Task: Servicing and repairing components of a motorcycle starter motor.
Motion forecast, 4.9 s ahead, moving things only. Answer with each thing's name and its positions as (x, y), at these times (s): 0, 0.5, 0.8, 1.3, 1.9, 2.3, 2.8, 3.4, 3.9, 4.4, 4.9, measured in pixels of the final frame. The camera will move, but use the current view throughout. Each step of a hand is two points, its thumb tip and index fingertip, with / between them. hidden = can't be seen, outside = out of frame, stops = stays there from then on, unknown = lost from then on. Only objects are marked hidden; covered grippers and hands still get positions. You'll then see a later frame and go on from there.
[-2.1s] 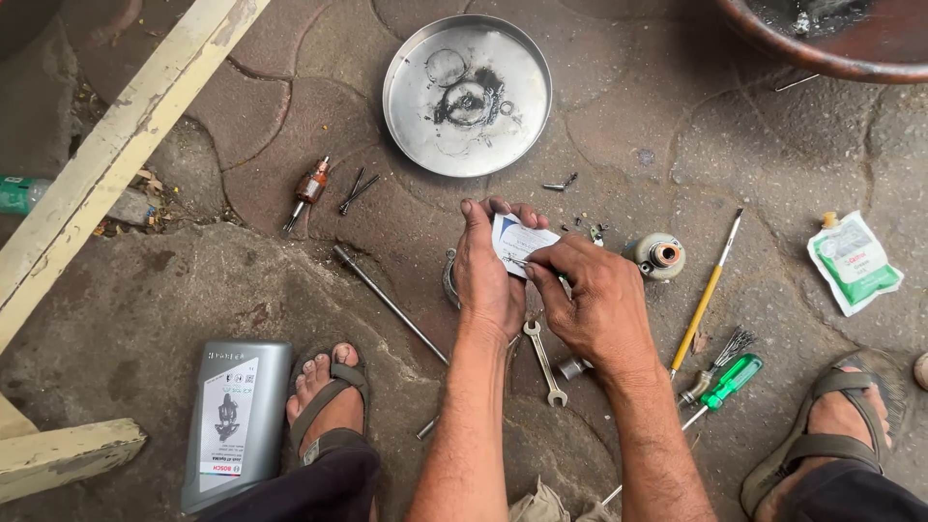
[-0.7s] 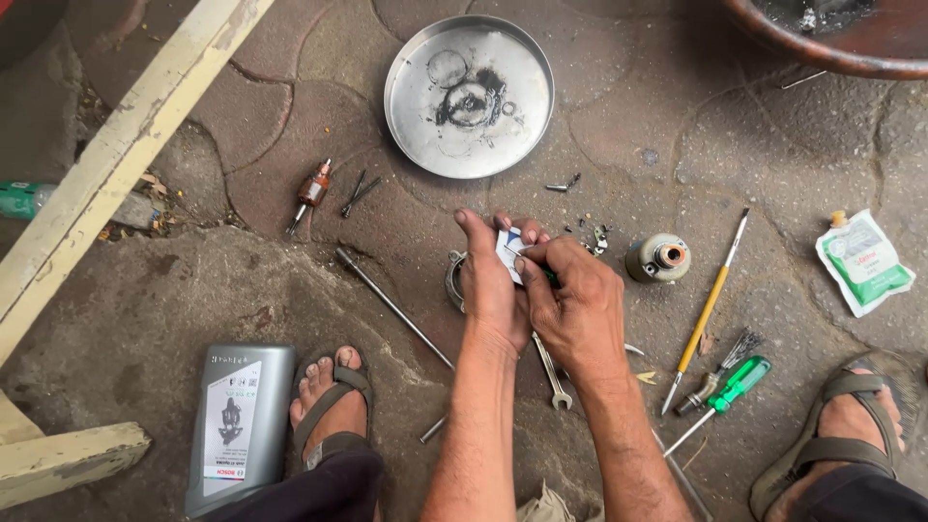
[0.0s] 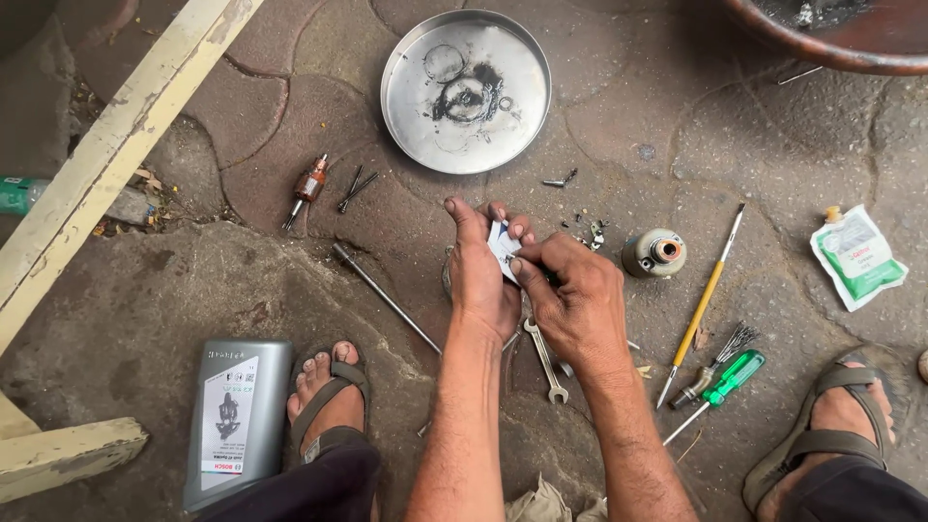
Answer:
white and blue parts packet: (503, 249) (506, 237) (493, 247) (501, 284) (517, 303) (518, 316) (527, 252) (520, 246) (516, 234) (537, 229) (494, 235)
small green screwdriver: (541, 269) (538, 268) (547, 266) (542, 281) (551, 297) (555, 301) (583, 277) (608, 257) (536, 268) (569, 280) (545, 296)
left hand: (443, 204)/(501, 222) (463, 217)/(506, 232) (421, 218)/(479, 218) (452, 193)/(522, 228) (491, 201)/(528, 238) (515, 205)/(549, 241) (450, 213)/(504, 198) (509, 228)/(510, 197) (501, 204)/(510, 174) (519, 205)/(530, 180) (479, 216)/(470, 188)
right hand: (518, 271)/(520, 260) (511, 255)/(518, 248) (522, 258)/(526, 245) (514, 280)/(514, 253) (523, 274)/(525, 254) (540, 273)/(541, 257) (554, 270)/(566, 245) (583, 241)/(584, 219) (537, 273)/(545, 259) (527, 285)/(552, 279) (509, 286)/(534, 281)

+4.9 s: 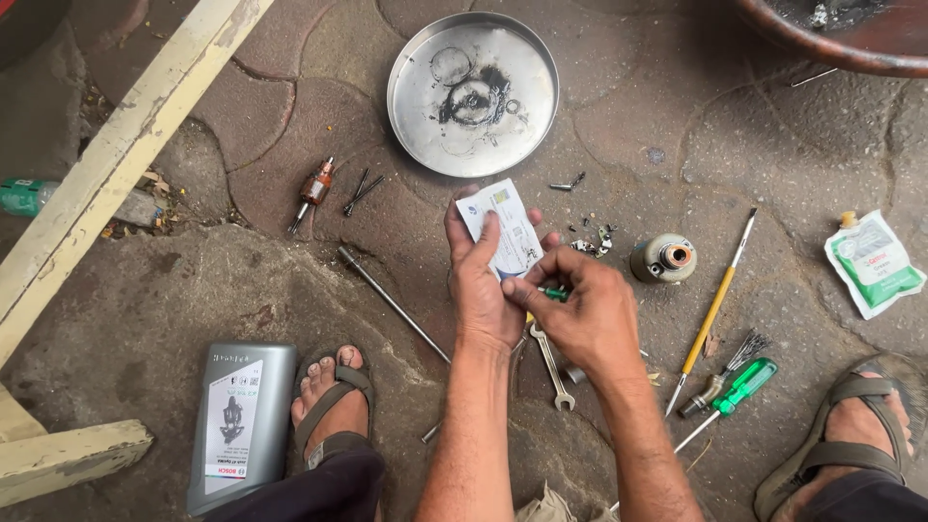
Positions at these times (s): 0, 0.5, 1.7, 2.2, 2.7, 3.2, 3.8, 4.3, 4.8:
white and blue parts packet: (502, 231) (512, 230) (542, 262) (515, 259) (538, 268) (534, 255) (544, 262) (540, 262) (524, 261)
small green screwdriver: (552, 293) (538, 262) hidden (530, 307) (731, 184) (571, 269) (643, 235) (592, 266) (536, 294)
clear plastic blister scrap: hidden hidden hidden hidden (719, 115) (898, 207) stops
left hand: (486, 211)/(478, 183) (482, 194)/(511, 177) (518, 215)/(539, 226) (462, 188)/(501, 209) (481, 203)/(542, 224) (482, 197)/(521, 209) (505, 209)/(555, 238) (500, 196)/(547, 225) (496, 194)/(529, 254)
right hand: (516, 283)/(541, 278) (555, 268)/(547, 251) (538, 258)/(546, 253) (512, 291)/(512, 271) (712, 154)/(725, 141) (532, 281)/(547, 243) (620, 209)/(619, 204) (542, 273)/(552, 226) (541, 276)/(529, 246)

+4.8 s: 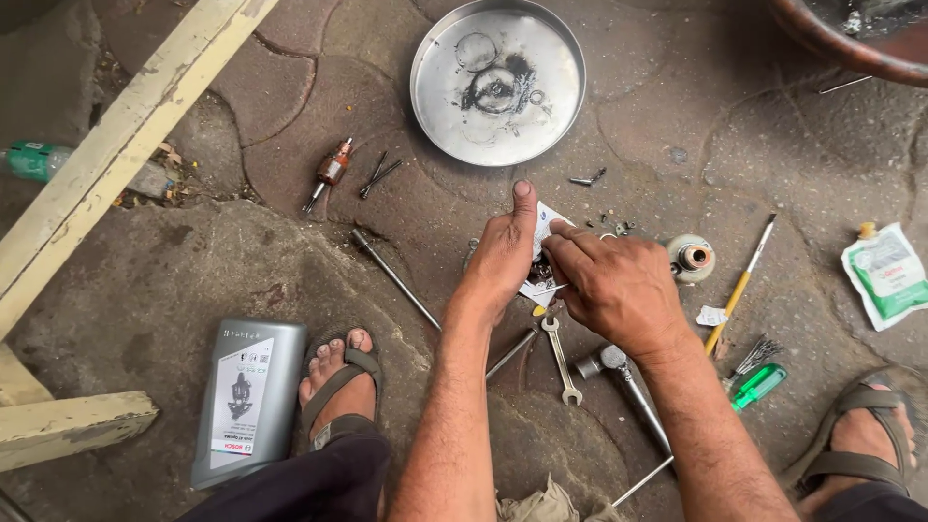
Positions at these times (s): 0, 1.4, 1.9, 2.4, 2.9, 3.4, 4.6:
white and blue parts packet: (544, 255) (566, 232) (546, 251) (536, 244) (537, 247) (546, 247) (547, 228)
small green screwdriver: (555, 289) (629, 252) (595, 270) (578, 275) (583, 275) (592, 251) hidden
left hand: (522, 185)/(547, 249) (560, 217)/(538, 183) (545, 258)/(525, 222) (527, 260)/(507, 235) (539, 265)/(509, 247) (533, 242)/(523, 248) (535, 234)/(550, 177)
right hand: (560, 271)/(551, 240) (579, 250)/(581, 234) (565, 261)/(569, 240) (548, 272)/(555, 242) (549, 270)/(553, 242) (562, 251)/(564, 228) (564, 233)/(571, 206)

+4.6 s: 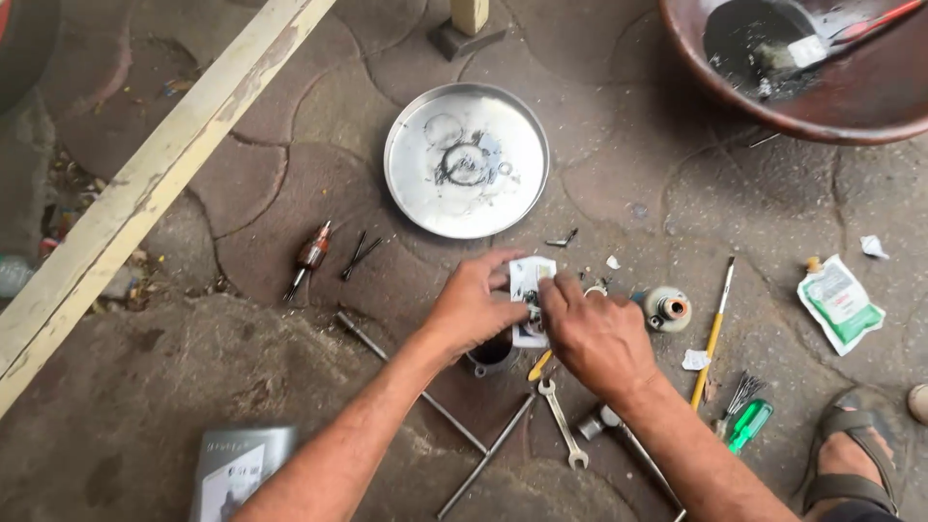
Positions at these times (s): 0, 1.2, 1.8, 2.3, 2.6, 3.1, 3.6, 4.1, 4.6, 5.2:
white and blue parts packet: (531, 300) (491, 282) (476, 307) (493, 294) (495, 270) (514, 270) stops
small green screwdriver: hidden (547, 289) (527, 318) (523, 299) (537, 277) (553, 268) (537, 270) hidden hidden hidden
left hand: (522, 308)/(526, 252) (488, 275)/(471, 246) (468, 293)/(455, 270) (481, 286)/(473, 279) (472, 251)/(473, 236) (490, 254)/(493, 238) (479, 259)/(487, 242) (480, 268)/(491, 247) (481, 272)/(491, 249) (508, 256)/(512, 234)
right hand: (548, 304)/(550, 278) (510, 290)/(511, 271) (493, 311)/(495, 286) (500, 295)/(498, 273) (511, 274)/(514, 256) (533, 268)/(538, 255) (533, 267)/(536, 255) (513, 272)/(517, 257) (526, 270)/(528, 266) (532, 271)/(533, 268)

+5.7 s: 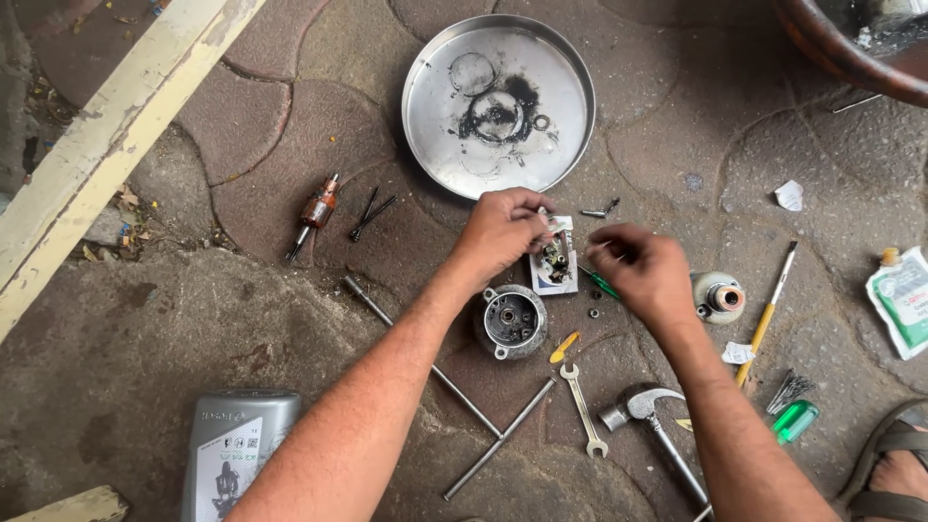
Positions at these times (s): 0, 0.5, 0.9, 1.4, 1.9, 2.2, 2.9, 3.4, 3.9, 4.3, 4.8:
carbon brush with terminal bolt: hidden hidden hidden (602, 260) (593, 259) (589, 258) (577, 256) (569, 249) (602, 266) (591, 293) (567, 359)
small carbon brush with metal tab: (544, 216) (525, 222) (513, 226) (512, 226) (508, 225) (507, 227) (509, 228) (520, 215) (550, 231) (565, 259) (592, 306)
left hand: (543, 223)/(553, 209) (540, 247)/(528, 237) (531, 246)/(522, 235) (525, 250)/(520, 236) (525, 251)/(518, 235) (524, 250)/(518, 237) (523, 253)/(519, 237) (527, 237)/(530, 218) (556, 251)/(560, 229) (581, 296)/(581, 282) (579, 310)/(585, 297)
right hand: (594, 246)/(594, 232) (549, 257)/(557, 239) (549, 260)/(561, 249) (605, 262)/(600, 256) (549, 265)/(546, 249) (546, 260)/(548, 247) (562, 262)/(561, 250) (578, 253)/(573, 243) (621, 265)/(613, 255) (610, 304)/(609, 284) (580, 355)/(586, 310)

